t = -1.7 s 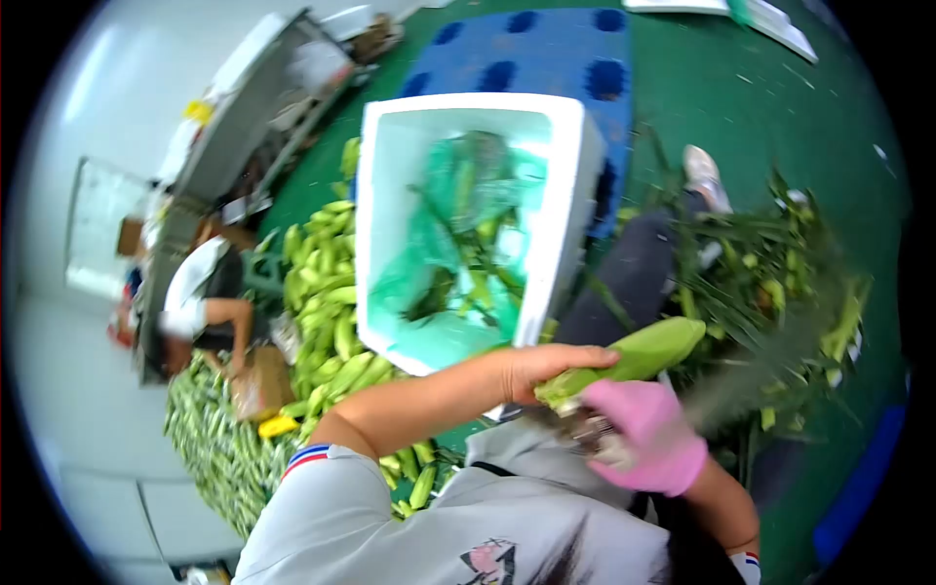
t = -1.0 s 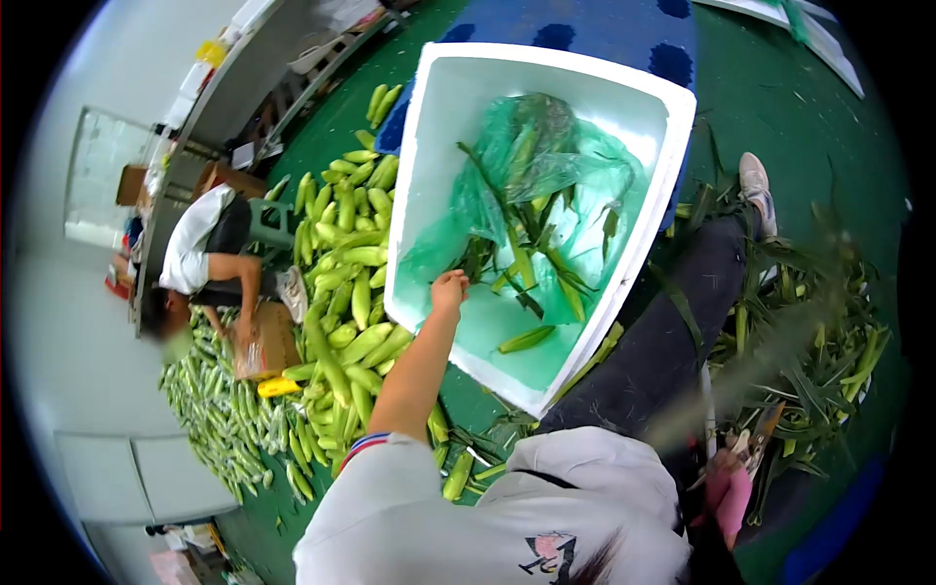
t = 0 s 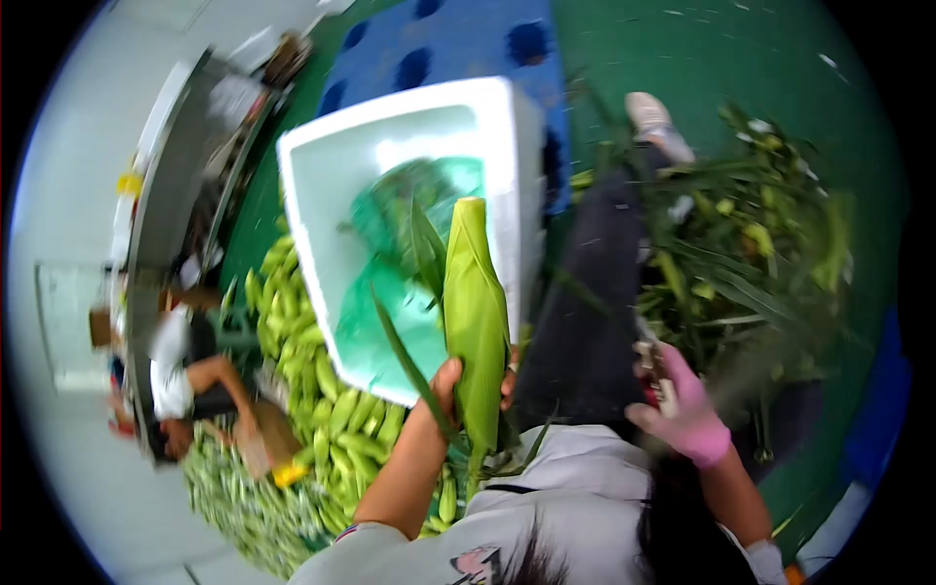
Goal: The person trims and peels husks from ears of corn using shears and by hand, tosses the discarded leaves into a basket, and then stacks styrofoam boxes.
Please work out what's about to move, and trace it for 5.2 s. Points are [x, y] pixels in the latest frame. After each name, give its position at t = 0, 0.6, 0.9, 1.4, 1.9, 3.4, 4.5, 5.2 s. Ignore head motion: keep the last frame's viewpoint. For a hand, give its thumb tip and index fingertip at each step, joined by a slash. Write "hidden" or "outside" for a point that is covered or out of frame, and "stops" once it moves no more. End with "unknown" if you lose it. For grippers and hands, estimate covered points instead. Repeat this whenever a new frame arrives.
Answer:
pruning shears: [654, 373] [762, 362] [811, 393] [830, 372] [813, 374] [790, 381] [818, 367] [818, 367]
ear of corn: [475, 322] [737, 350] [756, 340] [805, 315] [822, 256] [779, 324] [778, 364] [760, 358]
left hand: [449, 364]/[507, 345] [712, 339]/[693, 366] [734, 308]/[724, 361] [747, 206]/[760, 242] [814, 279]/[790, 231] [763, 337]/[743, 331] [728, 375]/[763, 315] [714, 298]/[724, 321]
right hand: [630, 417]/[647, 349] [747, 386]/[760, 355] [792, 408]/[788, 402] [807, 409]/[822, 361] [789, 363]/[821, 349] [772, 415]/[768, 404] [787, 392]/[788, 360] [811, 383]/[804, 352]

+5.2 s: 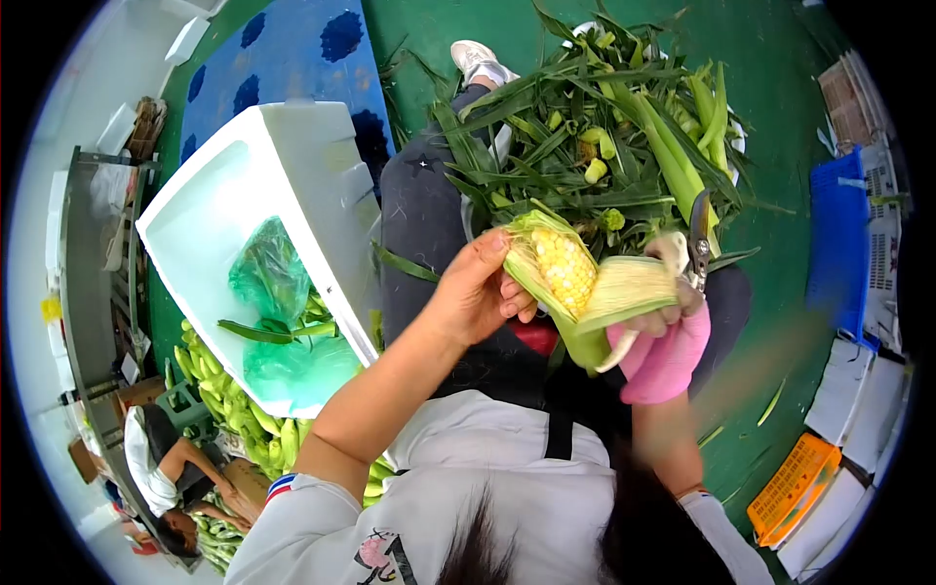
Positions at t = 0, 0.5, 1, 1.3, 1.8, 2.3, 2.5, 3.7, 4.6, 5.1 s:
pruning shears: [693, 263] [586, 244] [314, 420] [522, 335] [512, 331] [669, 267] [702, 243] [684, 265] [659, 306] [590, 297]
ear of corn: [563, 285] [405, 322] [246, 478] [237, 467] hidden hidden hidden hidden hidden hidden
ear of corn: hidden hidden hidden hidden [273, 334] [606, 245] [685, 225] [598, 244] [638, 321] [531, 183]
left hand: [497, 230]/[526, 250] [373, 262]/[465, 323] [252, 465]/[262, 462] [303, 350]/[309, 342] [278, 334]/[299, 334] [541, 285]/[594, 329] [637, 222]/[629, 193] [561, 252]/[579, 238] [559, 286]/[591, 368] [437, 158]/[471, 145]
right hand: [689, 285]/[665, 251] [537, 326]/[518, 284] [327, 453]/[309, 417] [520, 344]/[516, 327] [502, 347]/[498, 324] [634, 287]/[616, 228] [673, 261]/[685, 224] [671, 313]/[661, 295] [645, 365]/[629, 325] [555, 323]/[603, 259]

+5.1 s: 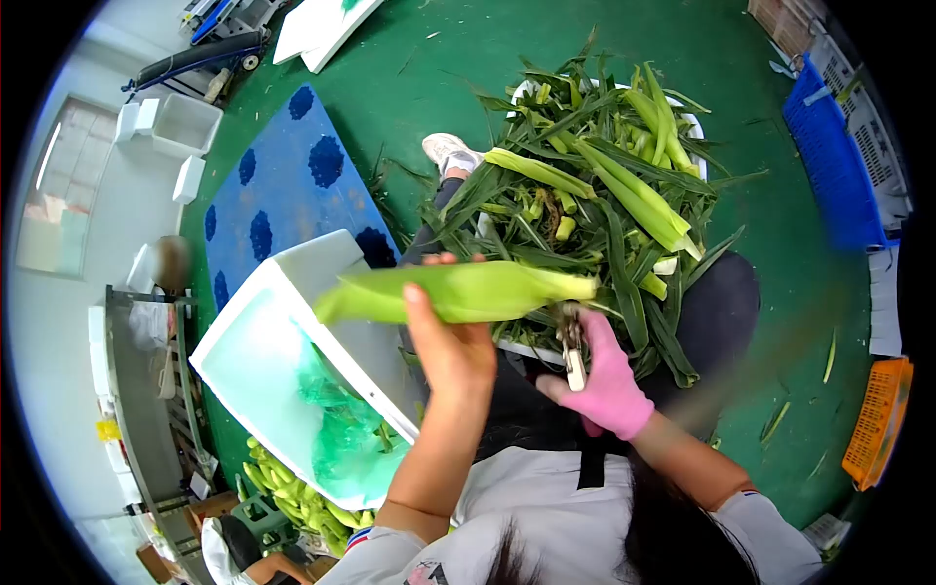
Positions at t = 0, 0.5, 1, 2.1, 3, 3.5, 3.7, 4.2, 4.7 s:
pruning shears: [572, 348] [603, 366] [536, 386] [609, 313] [632, 302] [632, 339] [663, 347] [598, 337] [596, 378]
ear of corn: [461, 292] [347, 396] [324, 568] hidden hidden hidden hidden hidden hidden
ear of corn: hidden hidden hidden [489, 292] [549, 294] [541, 326] [525, 332] [517, 310] [523, 367]
left hand: [403, 287]/[430, 264] [329, 371]/[376, 342] [336, 524]/[336, 519] [405, 325]/[498, 281] [522, 355]/[515, 278] [527, 371]/[523, 323] [526, 365]/[514, 305] [527, 333]/[503, 282] [514, 355]/[528, 317]
right hand: [547, 378]/[575, 311] [598, 360]/[582, 352] [539, 378]/[527, 374] [589, 367]/[583, 311] [624, 349]/[619, 299] [623, 389]/[620, 361] [648, 421]/[624, 345] [588, 395]/[583, 359] [615, 432]/[587, 354]

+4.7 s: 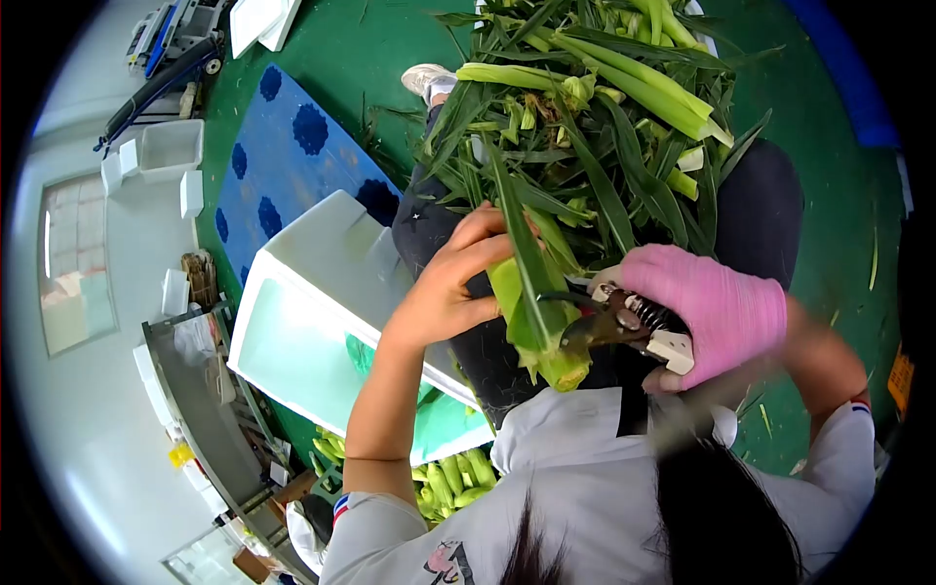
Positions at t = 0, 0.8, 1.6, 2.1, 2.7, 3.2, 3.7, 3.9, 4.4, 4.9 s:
pruning shears: [622, 317] [634, 242] [619, 246] [558, 255] [695, 170] [638, 243] [636, 235] [580, 289] [564, 233] [570, 228]
ear of corn: [535, 310] [547, 272] [466, 228] [457, 240] [456, 259] [523, 297] [517, 278] [513, 278] [518, 313] [501, 308]
strip of corn husk: hidden hidden hidden hidden [590, 164] [534, 207] stops
left hand: [523, 297]/[531, 249] [538, 327]/[568, 253] [403, 212]/[450, 184] [404, 231]/[446, 205] [489, 281]/[473, 218] [553, 278]/[502, 243] [523, 310]/[538, 229] [509, 278]/[533, 242] [553, 340]/[539, 269] [501, 340]/[526, 261]
right hand: [652, 383]/[606, 288] [625, 314]/[626, 278] [608, 309]/[599, 289] [557, 292]/[555, 234] [657, 215]/[656, 162] [568, 325]/[567, 255] [586, 315]/[576, 258] [563, 339]/[551, 296] [544, 305]/[514, 244] [548, 299]/[531, 231]

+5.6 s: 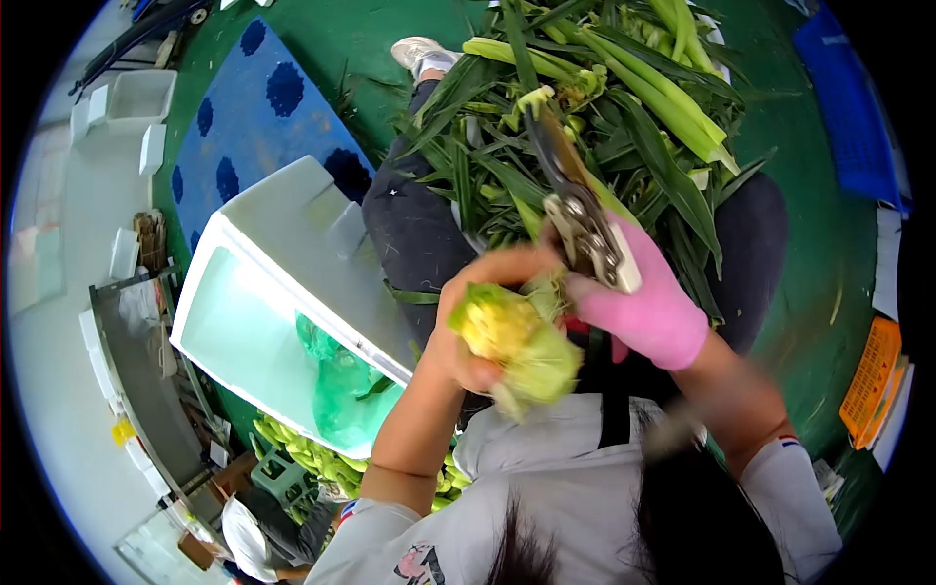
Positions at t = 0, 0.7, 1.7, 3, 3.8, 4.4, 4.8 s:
pruning shears: [579, 212] [598, 299] [695, 130] [630, 309] [697, 183] [632, 311] [642, 309]
ear of corn: [505, 331] [489, 308] [547, 318] [517, 286] [538, 303] [528, 330] [538, 331]
left hand: [487, 391]/[524, 269] [491, 352]/[513, 273] [566, 357]/[558, 303] [553, 304]/[511, 240] [568, 349]/[556, 288] [533, 369]/[553, 293] [549, 375]/[553, 294]
right hand: [569, 290]/[557, 246] [633, 333]/[612, 234] [697, 194]/[697, 163] [650, 337]/[672, 245] [689, 240]/[696, 197] [664, 352]/[649, 269] [702, 344]/[668, 264]

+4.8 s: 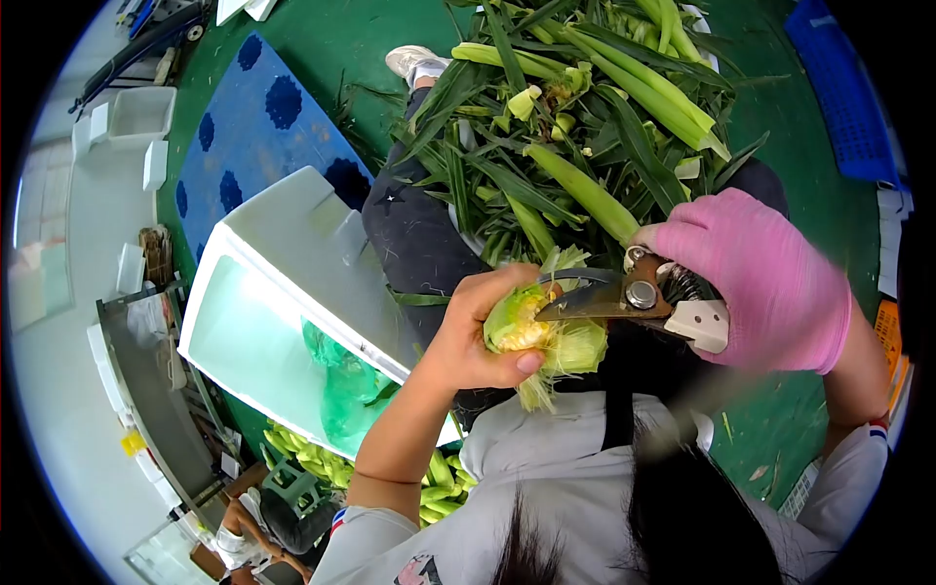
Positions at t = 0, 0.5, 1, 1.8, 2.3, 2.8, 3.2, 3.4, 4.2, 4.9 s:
pruning shears: [632, 295] [690, 231] [589, 269] [611, 233] [654, 162] [459, 346] [409, 456] [400, 501] [534, 361] [490, 345]
ear of corn: [529, 322] [567, 322] [559, 342] [552, 324] [505, 322] [384, 402] [400, 478] [416, 499] hidden hidden
left hand: [541, 365]/[544, 286] [577, 373]/[587, 295] [583, 331]/[605, 299] [591, 325]/[595, 286] [458, 301]/[538, 244] [343, 443]/[295, 413] [316, 528]/[291, 523] [433, 499]/[398, 477] [365, 361]/[364, 364] [360, 510]/[380, 448]
right hand: [696, 328]/[654, 248] [693, 268]/[674, 218] [605, 313]/[590, 234] [595, 315]/[590, 227] [636, 221]/[621, 176] [466, 388]/[450, 321] [440, 484]/[410, 453] [424, 521]/[395, 495] [526, 374]/[528, 332] [486, 383]/[482, 325]

